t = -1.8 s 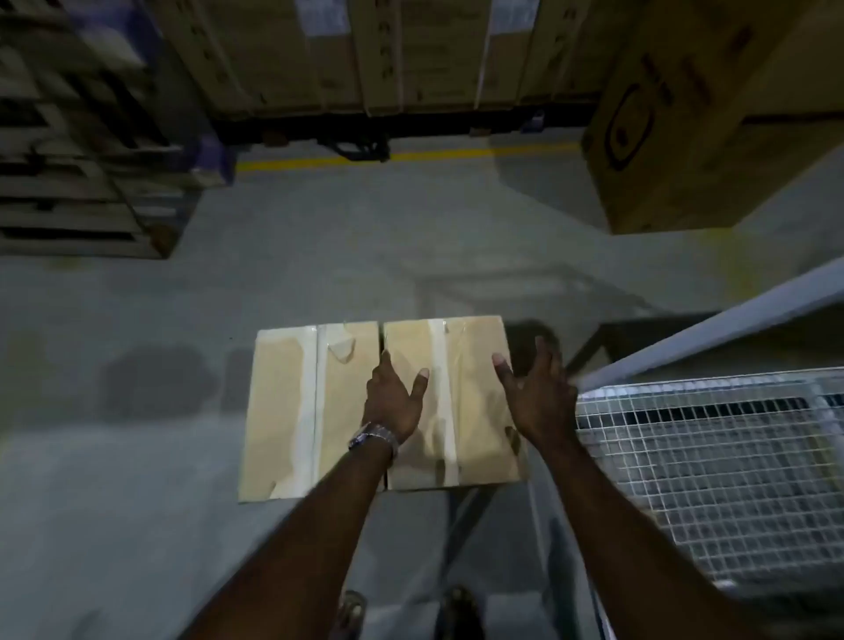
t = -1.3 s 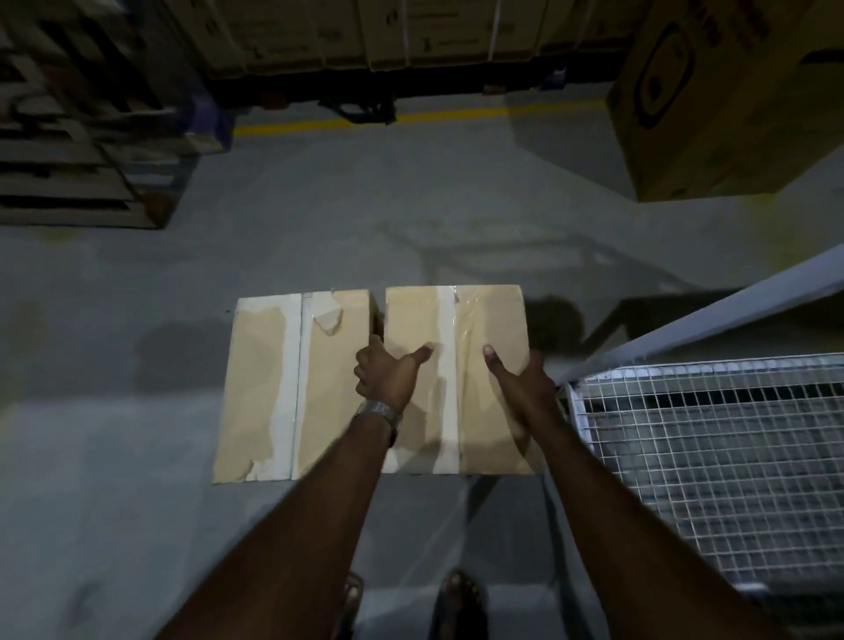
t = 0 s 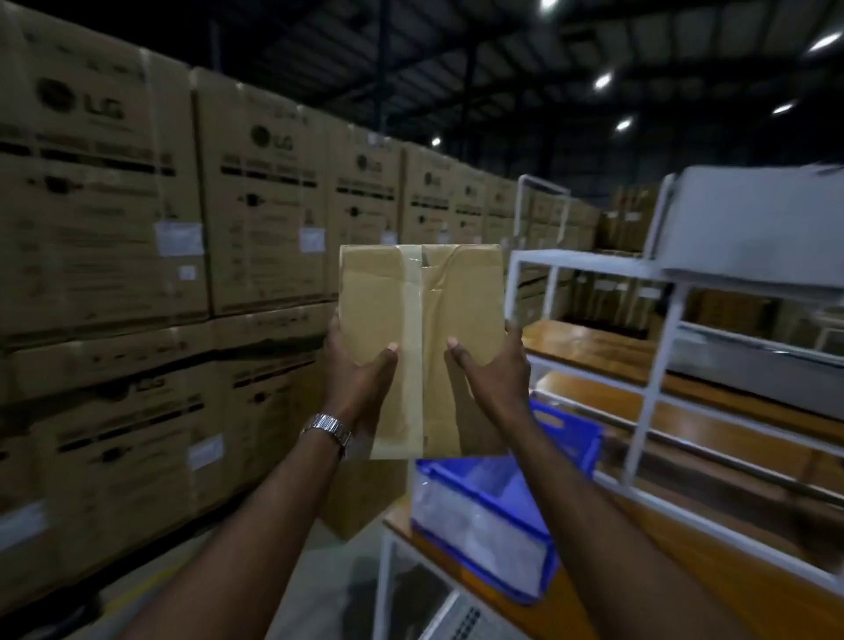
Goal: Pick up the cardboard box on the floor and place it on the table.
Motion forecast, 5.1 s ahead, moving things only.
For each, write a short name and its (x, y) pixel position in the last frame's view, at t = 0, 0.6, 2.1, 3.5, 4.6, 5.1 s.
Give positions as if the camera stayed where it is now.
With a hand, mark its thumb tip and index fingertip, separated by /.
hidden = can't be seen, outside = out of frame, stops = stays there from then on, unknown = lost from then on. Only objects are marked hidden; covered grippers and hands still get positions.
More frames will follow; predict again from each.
taped cardboard box with torn side: (422, 350) outside outside outside outside outside
left hand: (397, 351)/(341, 309) outside/(765, 264) outside/(808, 272) outside outside outside
right hand: (452, 341)/(498, 321) outside outside outside outside outside

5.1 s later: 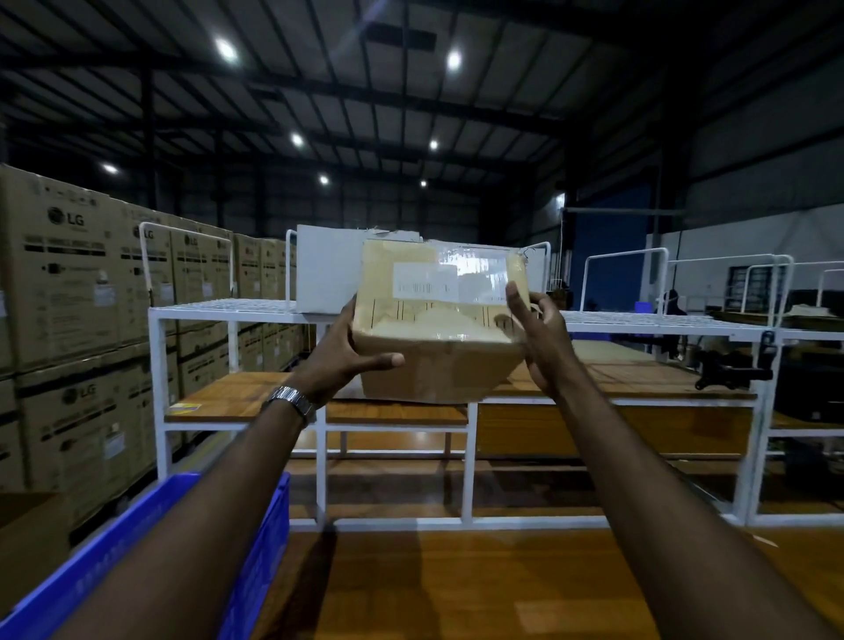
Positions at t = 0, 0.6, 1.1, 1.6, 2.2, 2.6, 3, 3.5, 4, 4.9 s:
taped cardboard box with torn side: (439, 321) (432, 349) (433, 342) (444, 324) (440, 369) (443, 369) (430, 365) (421, 369) (427, 368) (419, 303)
left hand: (403, 367)/(381, 302) (393, 348)/(359, 283) (394, 340)/(354, 306) (392, 322)/(373, 287) (367, 342)/(383, 331) (384, 353)/(379, 327) (395, 351)/(382, 330) (388, 359)/(375, 339) (349, 292)/(361, 331) (416, 303)/(377, 283)
right hand: (502, 291)/(516, 293) (466, 337)/(500, 297) (471, 327)/(513, 304) (491, 306)/(521, 300) (528, 291)/(490, 312) (531, 285)/(487, 324) (473, 359)/(479, 333) (470, 352)/(478, 323) (426, 384)/(464, 290) (445, 335)/(508, 299)

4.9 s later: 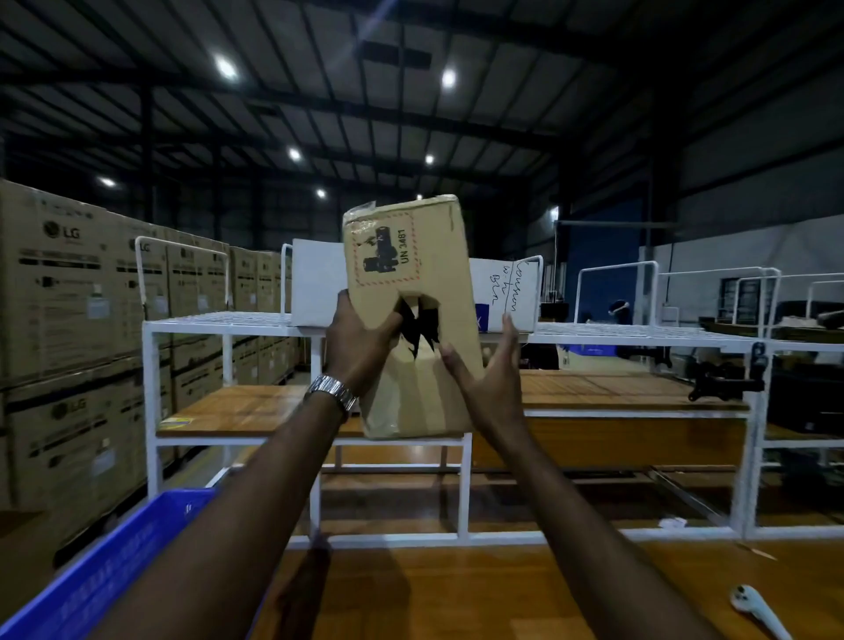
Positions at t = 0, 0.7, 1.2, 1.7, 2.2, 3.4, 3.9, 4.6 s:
taped cardboard box with torn side: (411, 317) (425, 343) (426, 336) (414, 339) (429, 344) (421, 354) (424, 354) (463, 361)
left hand: (408, 317)/(371, 297) (411, 355)/(369, 302) (427, 350)/(371, 288) (312, 271)/(387, 304) (408, 394)/(397, 360) (413, 354)/(406, 349) (416, 354)/(405, 345) (408, 365)/(404, 347)
right hand: (438, 349)/(500, 313) (443, 352)/(476, 315) (432, 342)/(480, 305) (456, 398)/(479, 339) (470, 333)/(456, 344) (428, 353)/(453, 337) (437, 351)/(452, 339) (499, 364)/(495, 361)

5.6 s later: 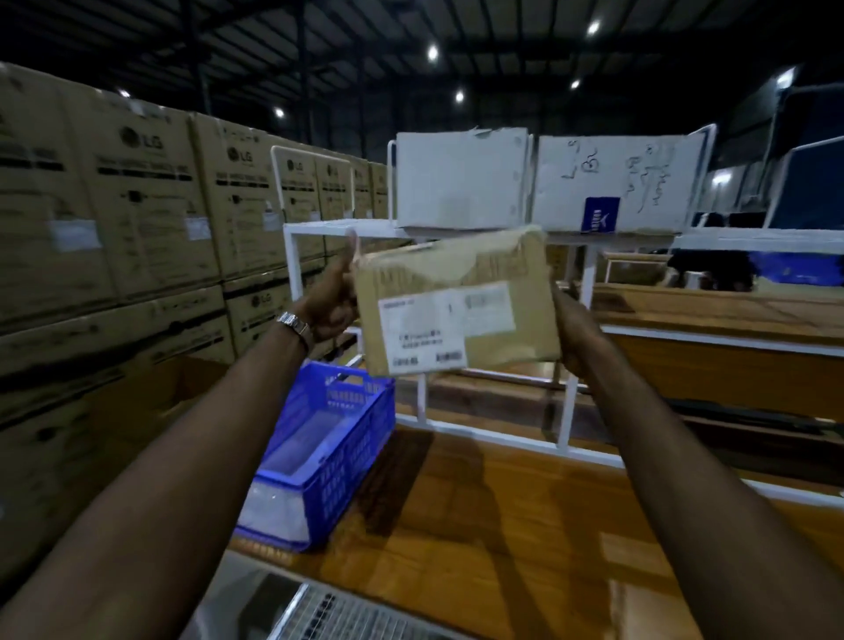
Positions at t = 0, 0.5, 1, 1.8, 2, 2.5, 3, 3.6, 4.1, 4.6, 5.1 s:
taped cardboard box with torn side: (455, 303) (342, 307) (299, 326) (318, 380) (312, 378) (319, 395) stops
cardboard box with peeling white tape: hidden hidden hidden hidden hidden hidden outside outside outside (20, 557) (348, 278)
left hand: (359, 237)/(365, 292) (252, 252)/(289, 294) (252, 285)/(271, 311) (286, 337)/(289, 364) (279, 329)/(286, 353) (227, 355)/(235, 370) (14, 562)/(6, 576) outside outside outside (253, 289)/(219, 252)
right hand: (543, 272)/(517, 297) (410, 282)/(383, 315) (340, 304)/(325, 321) (325, 347)/(340, 361) (315, 345)/(338, 359) (282, 364)/(322, 368) (102, 513)/(157, 481) outside outside outside/(30, 507) (318, 282)/(400, 242)

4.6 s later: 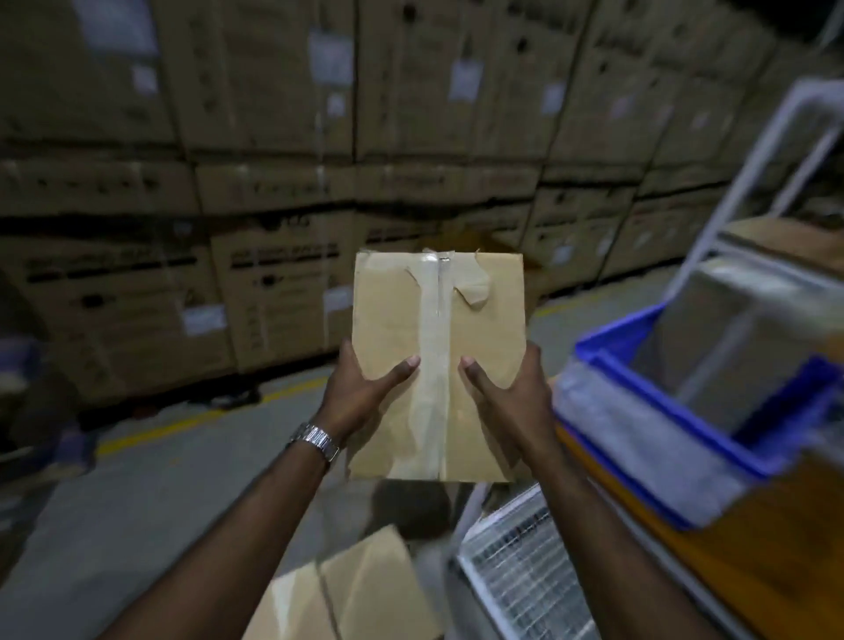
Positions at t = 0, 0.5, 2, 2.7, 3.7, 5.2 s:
cardboard box with peeling white tape: (438, 366) outside hidden hidden hidden hidden
left hand: (417, 363)/(374, 339) outside unknown

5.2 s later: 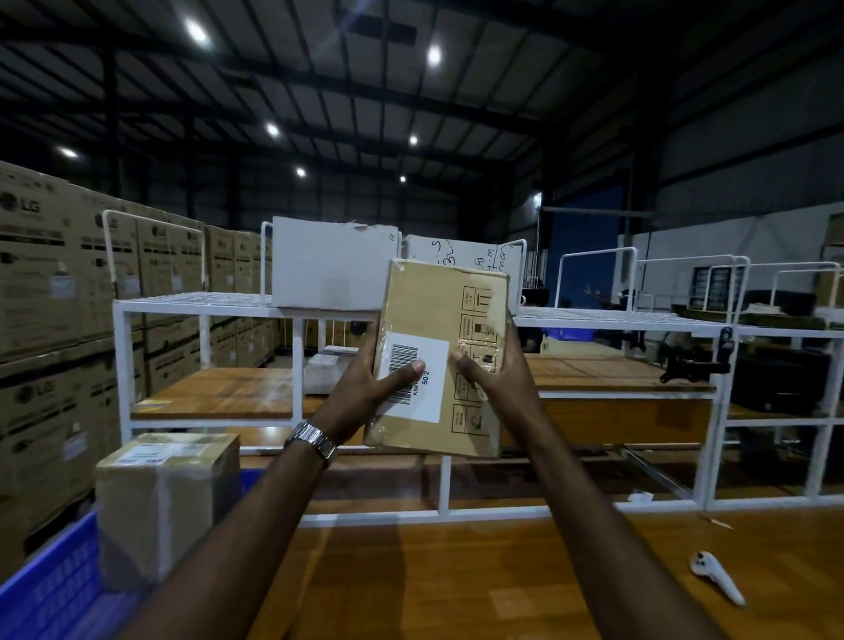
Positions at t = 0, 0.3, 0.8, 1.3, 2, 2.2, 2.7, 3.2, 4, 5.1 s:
cardboard box with peeling white tape: (439, 358) (436, 356) (451, 354) (447, 353) (416, 371) (416, 359) (403, 356) (416, 337) (424, 368) (410, 354)
left hand: (421, 371)/(403, 322) (418, 369)/(395, 322) (411, 377)/(396, 333) (425, 422)/(390, 318) (394, 325)/(366, 294) (399, 357)/(365, 300) (392, 358)/(357, 307) (371, 330)/(373, 319) (395, 380)/(361, 302) (358, 311)/(361, 306)
right hand: (453, 352)/(495, 308) (446, 352)/(491, 302) (466, 346)/(505, 330) (486, 306)/(492, 300) (429, 338)/(462, 300) (435, 325)/(470, 286) (412, 352)/(457, 288) (455, 310)/(481, 322) (505, 287)/(462, 313) (436, 334)/(463, 302)

